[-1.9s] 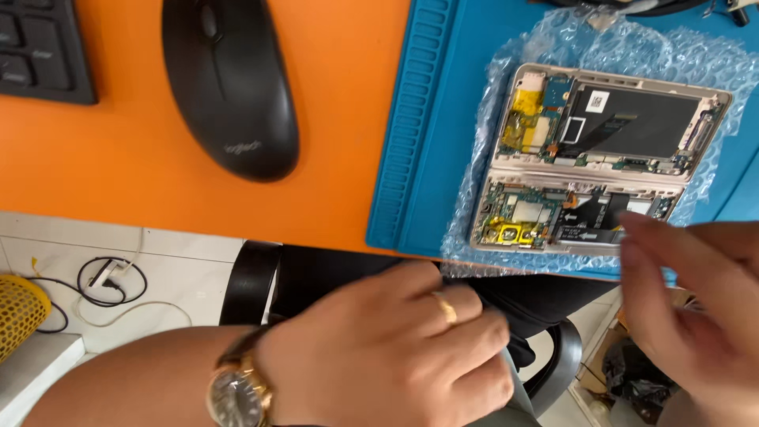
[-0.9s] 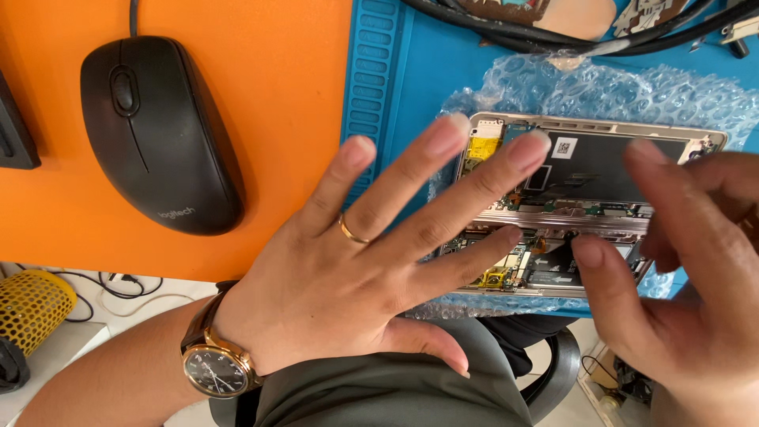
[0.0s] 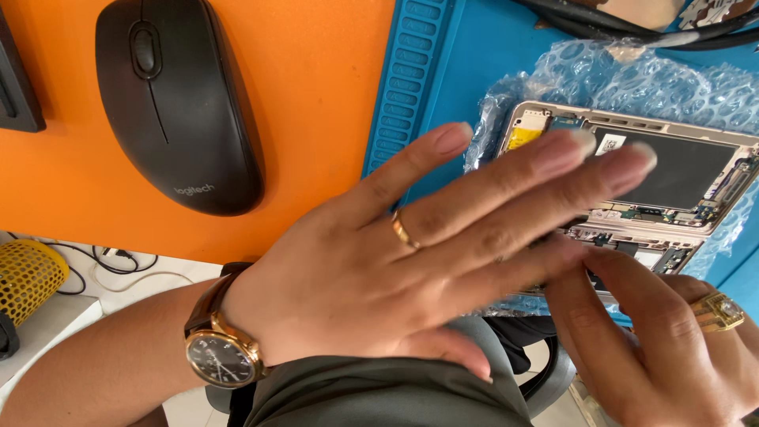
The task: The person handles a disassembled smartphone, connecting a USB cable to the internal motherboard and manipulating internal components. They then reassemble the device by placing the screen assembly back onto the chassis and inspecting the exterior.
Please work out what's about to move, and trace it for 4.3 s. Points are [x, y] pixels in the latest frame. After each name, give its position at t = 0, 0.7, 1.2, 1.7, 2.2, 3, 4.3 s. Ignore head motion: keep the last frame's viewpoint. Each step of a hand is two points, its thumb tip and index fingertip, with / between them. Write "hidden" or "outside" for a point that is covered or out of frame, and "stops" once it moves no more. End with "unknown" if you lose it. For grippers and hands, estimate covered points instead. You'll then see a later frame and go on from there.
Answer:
left hand: [503, 376]/[601, 202] [545, 355]/[593, 191] [540, 319]/[586, 190] [538, 366]/[583, 205] [542, 321]/[579, 199] [507, 371]/[582, 208] [505, 386]/[557, 232]
right hand: [552, 287]/[553, 260] [558, 288]/[549, 254] [554, 285]/[544, 253] [549, 290]/[539, 255] [549, 291]/[539, 258] [546, 288]/[540, 265] [556, 315]/[551, 266]

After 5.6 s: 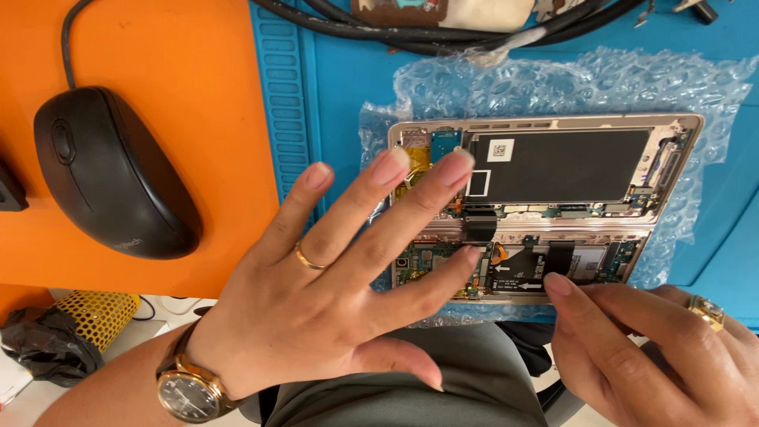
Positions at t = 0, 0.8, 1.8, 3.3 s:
left hand: [453, 397]/[486, 242] [464, 397]/[481, 241] [453, 403]/[446, 276] outside/[432, 270]
right hand: [559, 328]/[551, 295] [660, 238]/[591, 198] [512, 277]/[518, 269] [543, 270]/[557, 275]

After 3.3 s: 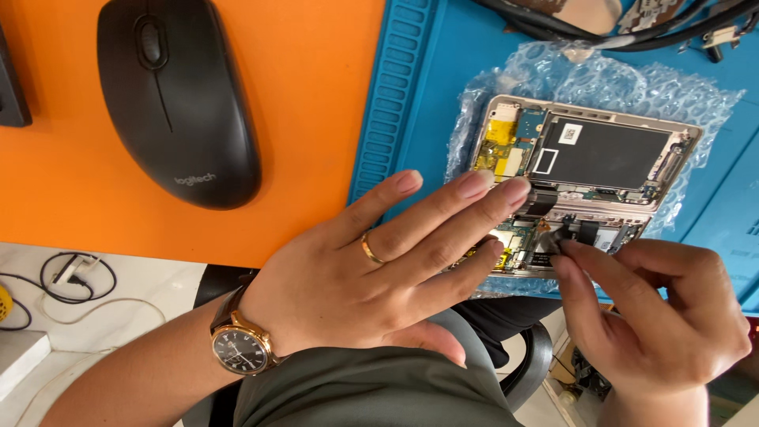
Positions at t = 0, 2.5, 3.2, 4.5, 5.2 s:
black flat flex cable: hidden outside [154, 172] hidden [644, 419]
right hand: [565, 252]/[577, 256] [603, 194]/[593, 163] unknown

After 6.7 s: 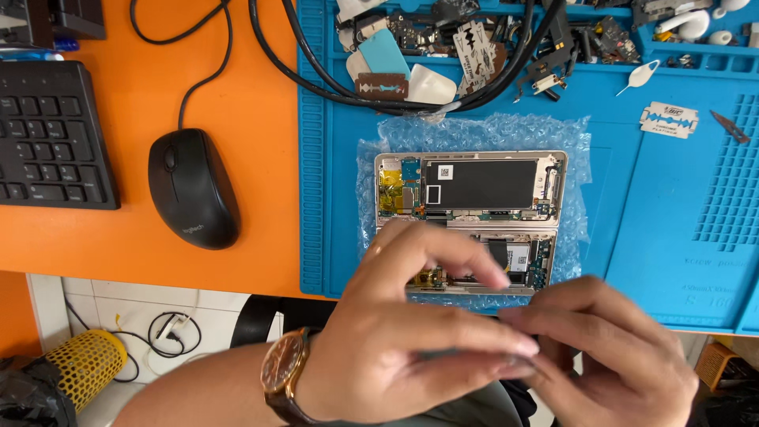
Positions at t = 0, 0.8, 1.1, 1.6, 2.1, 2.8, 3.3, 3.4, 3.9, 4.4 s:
black flat flex cable: [512, 361] [617, 195] [555, 213] [529, 215] [517, 203] [526, 213] [525, 218] [524, 218] [520, 199] [529, 218]
left hand: [515, 371]/[530, 348] [513, 221]/[509, 131] [522, 239]/[534, 120] [514, 199]/[522, 109] [497, 189]/[497, 116] [528, 166]/[535, 110] [521, 155]/[531, 114] [516, 163]/[526, 129] [460, 208]/[477, 187] [475, 340]/[499, 211]
right hand: [503, 348]/[507, 318] [573, 246]/[588, 223] [545, 252]/[542, 235] [525, 238]/[540, 220] [520, 227]/[578, 273] [531, 238]/[592, 277] [527, 235]/[534, 218] [521, 238]/[534, 220] [515, 227]/[553, 244] [511, 231]/[528, 219]

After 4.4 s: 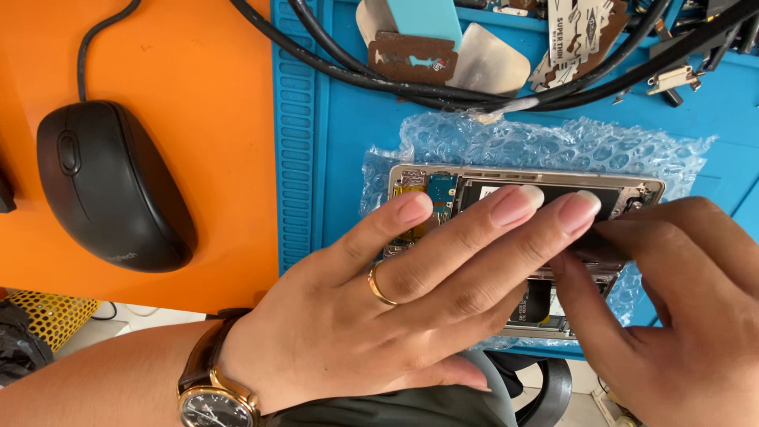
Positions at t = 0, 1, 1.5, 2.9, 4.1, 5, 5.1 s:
black flat flex cable: [593, 243] [595, 247] [569, 201] [617, 193] [563, 206] [573, 202] [566, 200]
left hand: [495, 380]/[565, 243] [529, 386]/[575, 232] [548, 378]/[587, 232] [501, 421]/[551, 268] [541, 399]/[558, 254] [521, 392]/[566, 249] outside/[561, 273]
right hand: [559, 250]/[587, 239] [565, 249]/[587, 239] [566, 331]/[564, 294] [619, 307]/[586, 287] [571, 299]/[549, 273] [556, 325]/[553, 276] [631, 307]/[614, 276]

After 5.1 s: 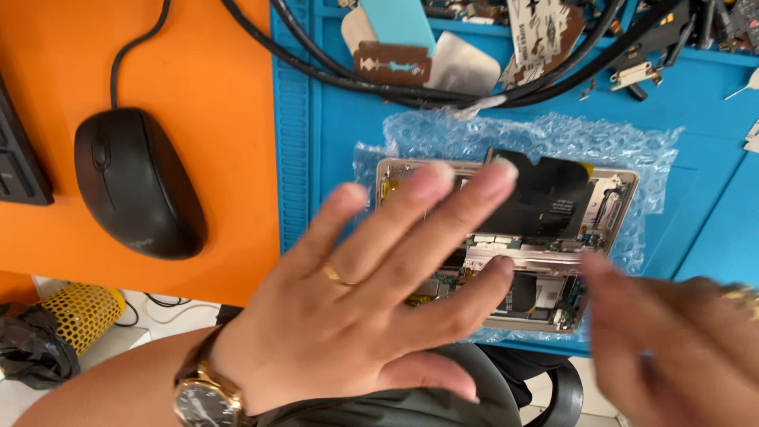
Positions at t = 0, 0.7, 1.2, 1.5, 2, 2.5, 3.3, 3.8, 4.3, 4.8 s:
black flat flex cable: [546, 193] [543, 285] [537, 279] [562, 241] [576, 236] [576, 247] [515, 263] stops
left hand: [490, 419]/[523, 253] [402, 344]/[392, 327] [453, 375]/[418, 351] [475, 417]/[456, 297] [473, 293]/[464, 315] [484, 243]/[456, 315] [488, 190]/[490, 144] [485, 194]/[477, 142] [481, 194]/[467, 134] [484, 197]/[463, 130]
right hand: [610, 296]/[594, 266] [554, 335]/[562, 307] [540, 309]/[543, 297] [577, 279]/[582, 256] [599, 267]/[608, 243] [606, 276]/[609, 258] [494, 308]/[479, 307] [477, 316]/[466, 316] [499, 316]/[485, 290] [494, 314]/[481, 309]

